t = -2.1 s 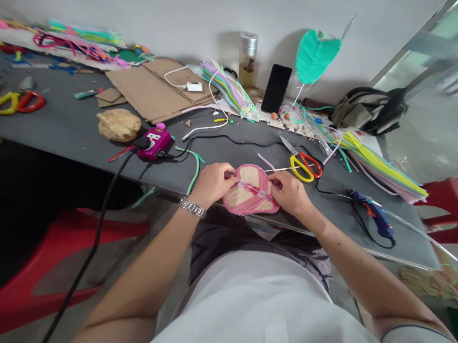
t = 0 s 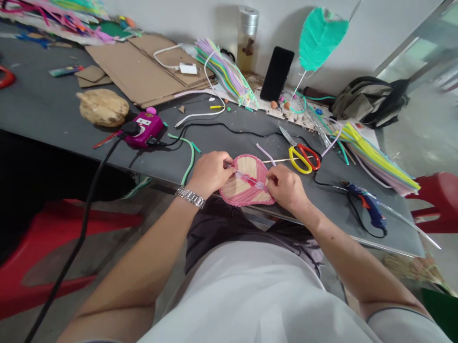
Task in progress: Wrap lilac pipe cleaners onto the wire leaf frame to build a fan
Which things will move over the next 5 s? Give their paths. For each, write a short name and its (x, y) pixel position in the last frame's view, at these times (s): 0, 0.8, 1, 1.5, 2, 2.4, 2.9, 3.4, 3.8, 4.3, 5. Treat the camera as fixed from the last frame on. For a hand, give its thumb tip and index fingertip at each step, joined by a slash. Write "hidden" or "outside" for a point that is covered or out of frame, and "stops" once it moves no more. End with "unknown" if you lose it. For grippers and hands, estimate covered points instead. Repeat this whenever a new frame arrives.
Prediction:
left hand: (235, 169)/(234, 167) (234, 170)/(234, 168) (235, 170)/(234, 168) (235, 170)/(234, 167) (232, 170)/(232, 167) (233, 169)/(232, 167) (233, 169)/(232, 166) (228, 163)/(233, 168) (220, 170)/(231, 174) (224, 178)/(233, 173) (228, 181)/(233, 174)
right hand: (272, 181)/(268, 184) (272, 180)/(264, 180) (273, 179)/(263, 180) (272, 179)/(265, 181) (219, 196)/(223, 197) (220, 199)/(219, 200) (221, 200)/(222, 202) (223, 201)/(222, 204) (226, 201)/(220, 203) (224, 200)/(222, 202) (225, 196)/(227, 203)

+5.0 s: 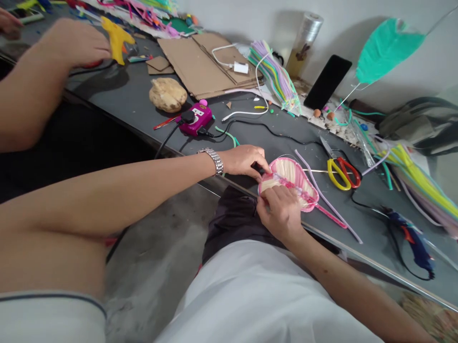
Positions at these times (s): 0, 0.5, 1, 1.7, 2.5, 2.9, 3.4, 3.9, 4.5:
left hand: (266, 181)/(270, 175) (265, 184)/(268, 175) (264, 184)/(269, 175) (264, 189)/(268, 174) (265, 190)/(268, 175) (266, 190)/(268, 174) (266, 190)/(268, 176) (271, 195)/(270, 175) (270, 196)/(270, 174)
right hand: (262, 195)/(263, 203) (266, 196)/(266, 202) (270, 198)/(267, 201) (270, 199)/(266, 199) (272, 198)/(270, 203) (276, 199)/(269, 201) (276, 199)/(270, 202) (277, 200)/(270, 201) (282, 201)/(277, 205)

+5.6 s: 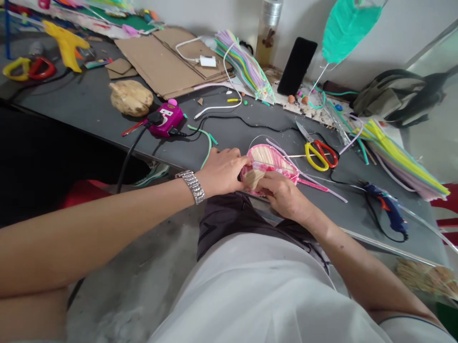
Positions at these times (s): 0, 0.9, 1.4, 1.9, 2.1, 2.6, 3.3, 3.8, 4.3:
left hand: (250, 185)/(248, 165) (249, 182)/(257, 170) (247, 183)/(264, 170) stops
right hand: (267, 189)/(256, 196) (263, 191)/(258, 197) (262, 192)/(259, 198) (266, 191)/(263, 198) (270, 191)/(265, 195) (272, 189)/(265, 194) (277, 186)/(274, 191) (280, 184)/(278, 192) (280, 184)/(275, 187)

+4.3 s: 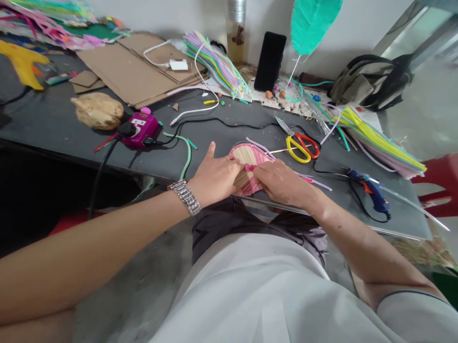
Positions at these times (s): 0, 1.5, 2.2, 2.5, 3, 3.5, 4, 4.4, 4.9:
pink and cream heart-shaped fan: (249, 168) (251, 167) (256, 168) (253, 167) (252, 167) (252, 167) (258, 168) (262, 169) (270, 166)
left hand: (240, 182)/(246, 171) (241, 183)/(245, 172) (241, 185)/(251, 169) (239, 183)/(247, 171) (239, 183)/(246, 171) (239, 183)/(246, 171) (244, 180)/(249, 166) (232, 118)/(234, 128) (279, 160)/(276, 160)
right hand: (262, 181)/(259, 185) (260, 180)/(250, 186) (268, 177)/(266, 183) (267, 178)/(261, 181) (267, 180)/(260, 184) (268, 178)/(265, 185) (294, 173)/(290, 177) (299, 163)/(295, 167) (276, 176)/(276, 180)

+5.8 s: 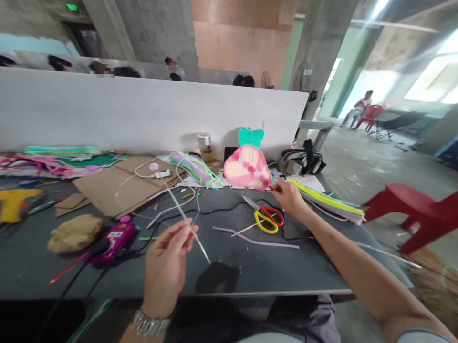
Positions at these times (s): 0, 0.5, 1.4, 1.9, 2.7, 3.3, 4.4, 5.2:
pink and cream heart-shaped fan: (247, 169) (267, 138) (266, 143) stops
wire leaf frame: (170, 192) (233, 190) (250, 204) (255, 225) (235, 231) (232, 231) (234, 229) (234, 238)
left hand: (191, 226)/(188, 223) (238, 206)/(238, 208) (252, 227)/(253, 227) (257, 261)/(254, 255) (234, 261)/(237, 259) (234, 250)/(235, 255) (234, 246)/(234, 254) (244, 222)/(246, 223)
right hand: (274, 193)/(272, 194) (263, 156)/(267, 155) (272, 214)/(270, 213) (273, 236)/(272, 240) (255, 244)/(255, 251) (246, 247)/(243, 253) (244, 247)/(241, 260) (254, 228)/(253, 230)

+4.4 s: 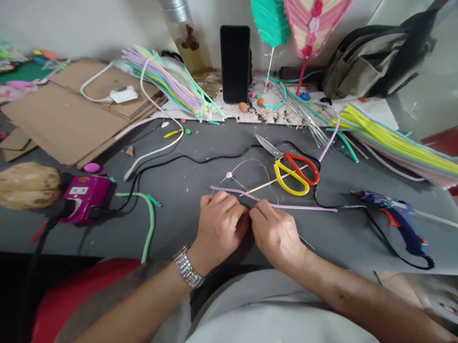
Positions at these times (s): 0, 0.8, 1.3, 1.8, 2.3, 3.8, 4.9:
wire leaf frame: (243, 186) (245, 194) (245, 200) (240, 211) (267, 207) (265, 201) (257, 199)
scissors with red and yellow handles: (290, 169) (290, 169) (290, 169) (290, 169) (289, 169) (399, 176) (417, 163)
bent lilac pipe cleaner: (332, 138) (332, 138) (332, 138) (332, 138) (332, 138) (332, 138) (343, 114)
left hand: (245, 212)/(244, 221) (259, 179)/(262, 181) (261, 180)/(254, 185) (260, 181)/(256, 187) (245, 181)/(247, 182) (292, 247)/(293, 238) (276, 243)/(280, 250)
right hand: (258, 215)/(253, 227) (273, 187)/(270, 188) (267, 190)/(262, 192) (265, 194)/(259, 195) (290, 194)/(286, 194) (409, 183)/(402, 178) (330, 121)/(324, 132)

